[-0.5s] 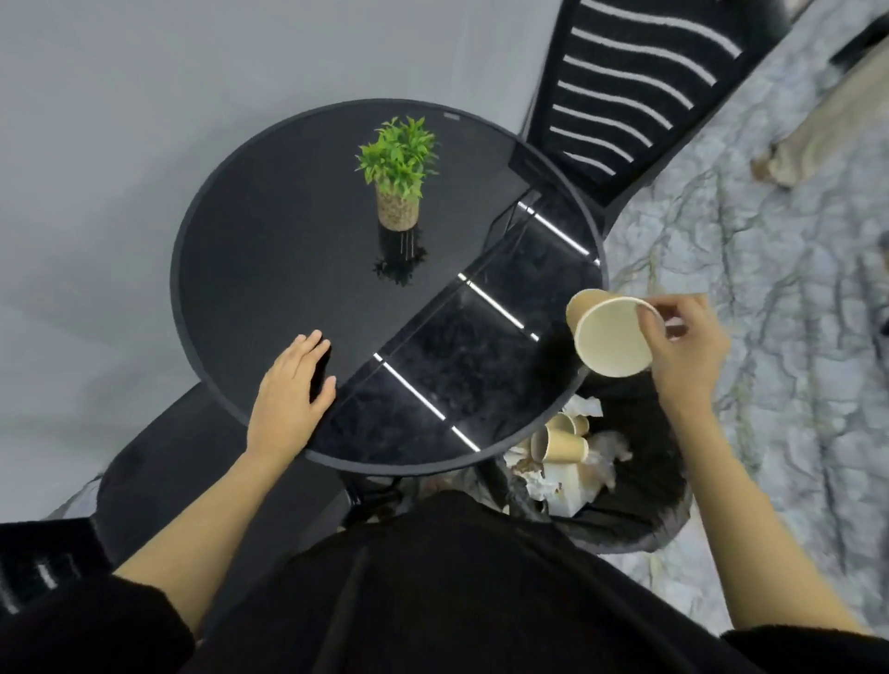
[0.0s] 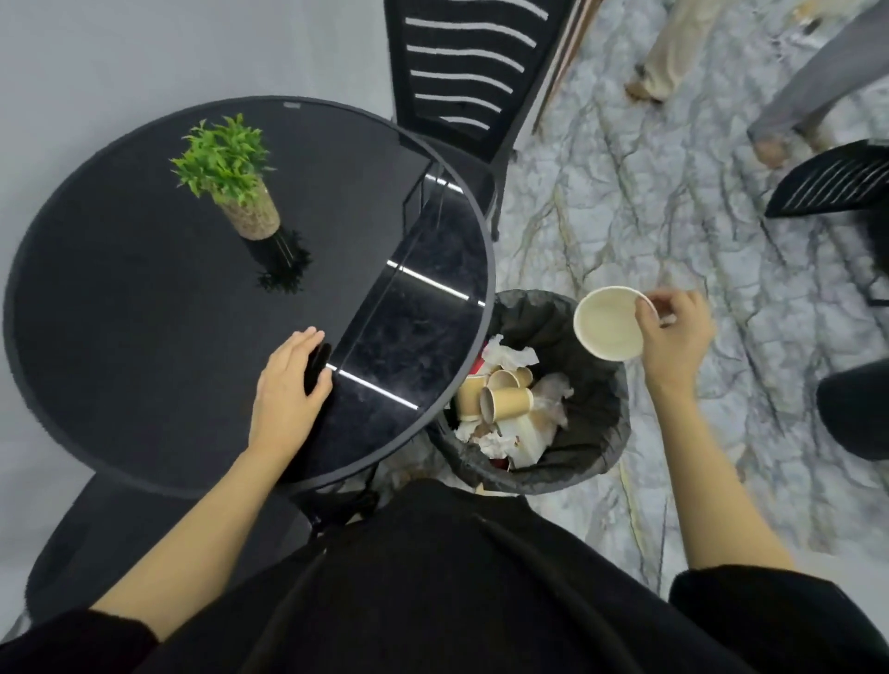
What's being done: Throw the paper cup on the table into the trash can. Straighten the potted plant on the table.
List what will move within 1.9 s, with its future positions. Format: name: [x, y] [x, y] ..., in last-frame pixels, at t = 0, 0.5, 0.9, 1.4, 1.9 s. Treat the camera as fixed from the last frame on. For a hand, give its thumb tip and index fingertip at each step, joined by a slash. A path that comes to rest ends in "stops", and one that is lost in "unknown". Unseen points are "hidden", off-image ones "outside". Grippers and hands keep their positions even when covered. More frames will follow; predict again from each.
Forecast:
brown paper cup: [614, 322] [553, 386] [553, 386] hidden hidden
left hand: [326, 368]/[319, 333] [334, 372]/[328, 339] [278, 355]/[265, 322] [223, 332]/[203, 304] [220, 333]/[202, 304]
right hand: [642, 307]/[643, 303] [588, 299]/[590, 292] [426, 239]/[423, 221] [292, 229]/[289, 189] [239, 229]/[253, 187]

